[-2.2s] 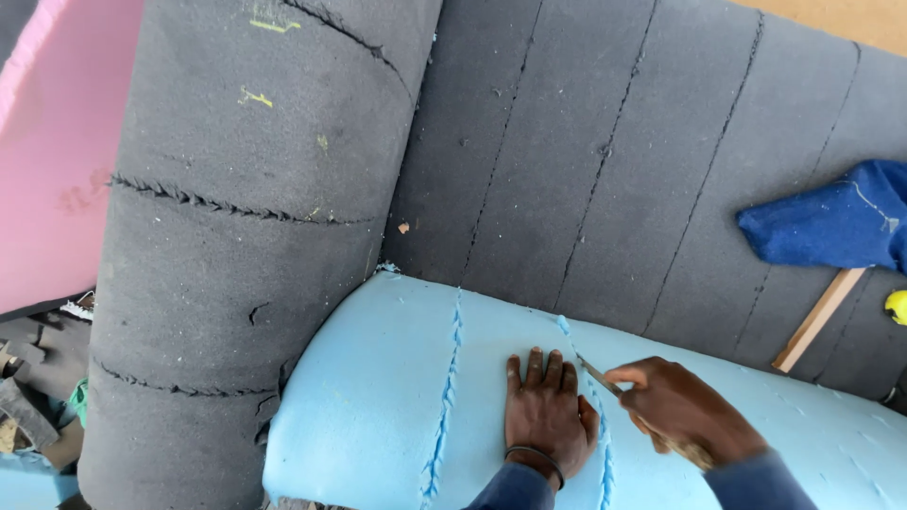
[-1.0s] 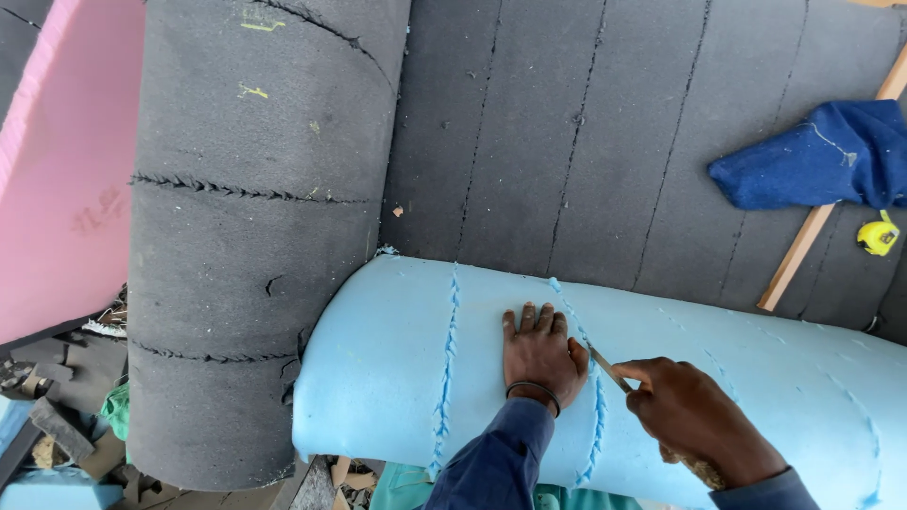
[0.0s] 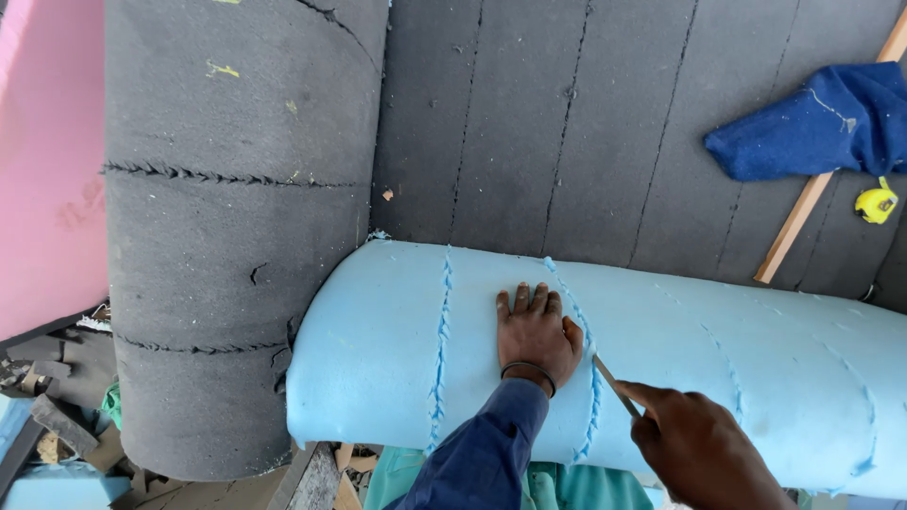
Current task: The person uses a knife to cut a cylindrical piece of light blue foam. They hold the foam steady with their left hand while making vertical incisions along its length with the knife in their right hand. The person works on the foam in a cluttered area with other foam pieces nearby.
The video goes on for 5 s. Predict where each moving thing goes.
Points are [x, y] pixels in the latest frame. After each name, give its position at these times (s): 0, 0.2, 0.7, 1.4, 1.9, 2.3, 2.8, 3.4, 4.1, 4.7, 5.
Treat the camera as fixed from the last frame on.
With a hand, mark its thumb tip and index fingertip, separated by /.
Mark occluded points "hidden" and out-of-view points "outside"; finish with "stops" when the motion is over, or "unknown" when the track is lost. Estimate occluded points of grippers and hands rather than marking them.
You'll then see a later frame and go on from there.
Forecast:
long thin knife with wrapped handle: [628, 404] [622, 402] [700, 344] [593, 296] [591, 290] [591, 295] [603, 300] [601, 306] [618, 301] [581, 284] [572, 273]
left hand: [573, 322]/[555, 297] [574, 322]/[557, 295] [504, 288]/[491, 280] [512, 270]/[476, 263] [523, 259]/[475, 261] [525, 260]/[473, 258] [542, 267]/[548, 258] [571, 280]/[552, 282] [542, 257]/[541, 263] [526, 252]/[525, 251] [535, 262]/[529, 263]
right hand: [641, 416]/[608, 378] [631, 413]/[604, 375] [710, 389]/[704, 337] [586, 324]/[599, 289] [585, 319]/[593, 287] [585, 324]/[594, 289] [602, 312]/[608, 288] [597, 313]/[609, 284] [620, 319]/[622, 289] [602, 311]/[587, 298] [587, 280]/[566, 284]

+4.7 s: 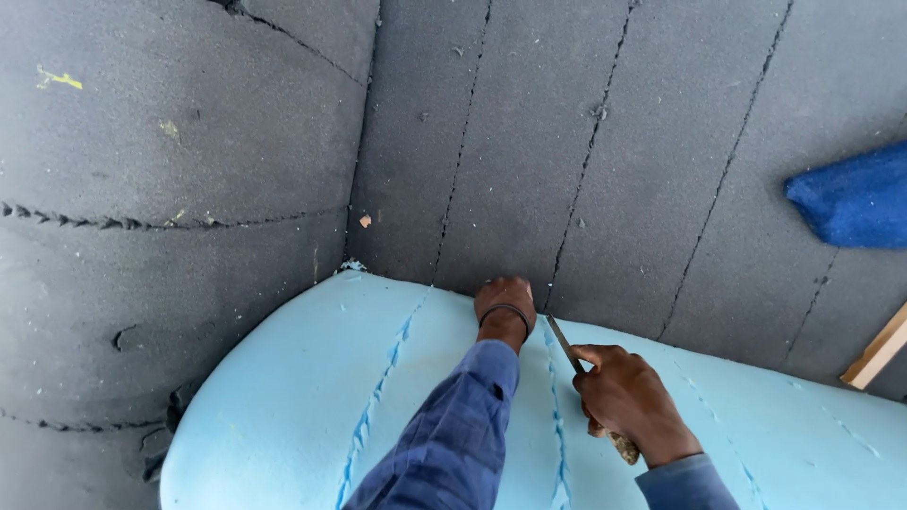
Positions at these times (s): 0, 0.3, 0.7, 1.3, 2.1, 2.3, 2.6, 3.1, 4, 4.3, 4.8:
long thin knife with wrapped handle: [578, 368] [565, 354] [558, 341] [564, 353] [807, 484] [785, 486] outside [803, 477] [705, 382] [710, 375] [693, 365]
left hand: [524, 304]/[525, 301] [534, 318]/[530, 315] [525, 322]/[527, 319] [532, 322]/[526, 318] [620, 419]/[590, 383] outside/[636, 422] [730, 506]/[645, 424] [749, 500]/[660, 417] stops
right hand: [600, 411]/[584, 388] [582, 370]/[556, 367] [557, 339]/[553, 337] [562, 356]/[547, 352] outside/[796, 455] outside/[777, 458] outside/[770, 465] [823, 498]/[775, 443] [716, 378]/[703, 385] [730, 372]/[715, 376] [692, 360]/[671, 360]

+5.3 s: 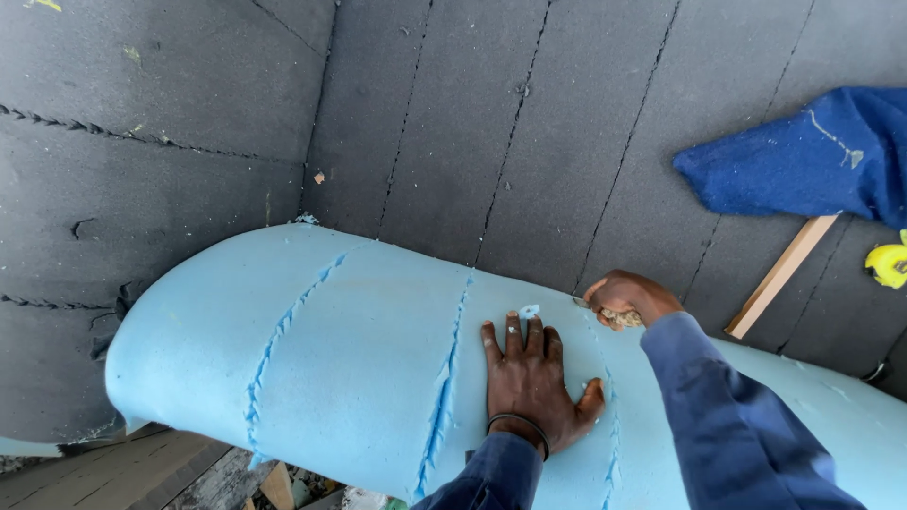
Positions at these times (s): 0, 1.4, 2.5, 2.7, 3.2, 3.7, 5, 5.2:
long thin knife with wrapped handle: [601, 312] [618, 341] [625, 368] [622, 372] [630, 384] [639, 407] [633, 419] [619, 392]
right hand: [595, 309]/[586, 307] [614, 334]/[604, 335] [628, 363]/[604, 371] [623, 358]/[605, 367] [621, 370]/[609, 355] [627, 392]/[613, 374] [637, 418]/[618, 387] [614, 383]/[607, 362]

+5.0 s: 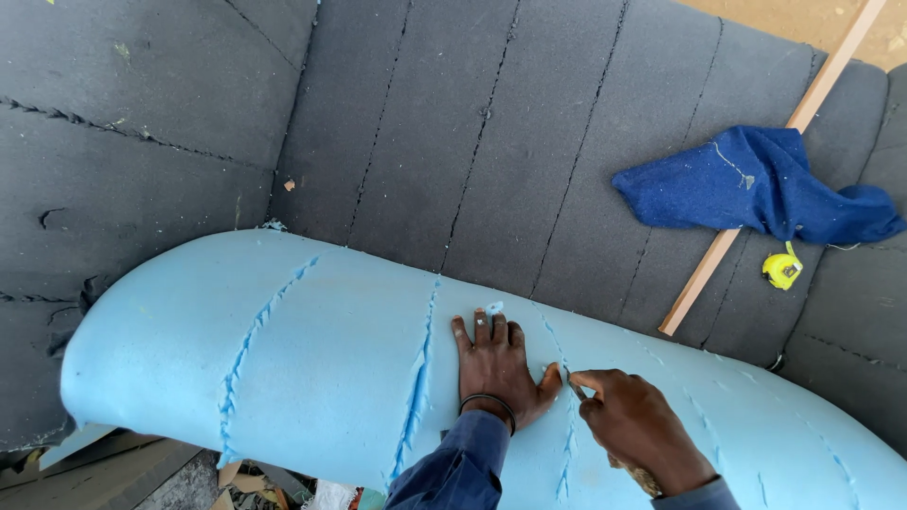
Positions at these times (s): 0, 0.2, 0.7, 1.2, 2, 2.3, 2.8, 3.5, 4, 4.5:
long thin knife with wrapped handle: [585, 401] [572, 381] [550, 327] [546, 317] [553, 327] [549, 316] [548, 313] [558, 300] [562, 298] [579, 321]
right hand: [589, 399]/[572, 375] [568, 372]/[561, 356] [551, 328]/[542, 321] [550, 311]/[532, 310] [560, 328]/[547, 315] [549, 310]/[535, 322] [541, 307]/[540, 311] [548, 294]/[536, 300] [546, 295]/[539, 296] [567, 317]/[552, 318]

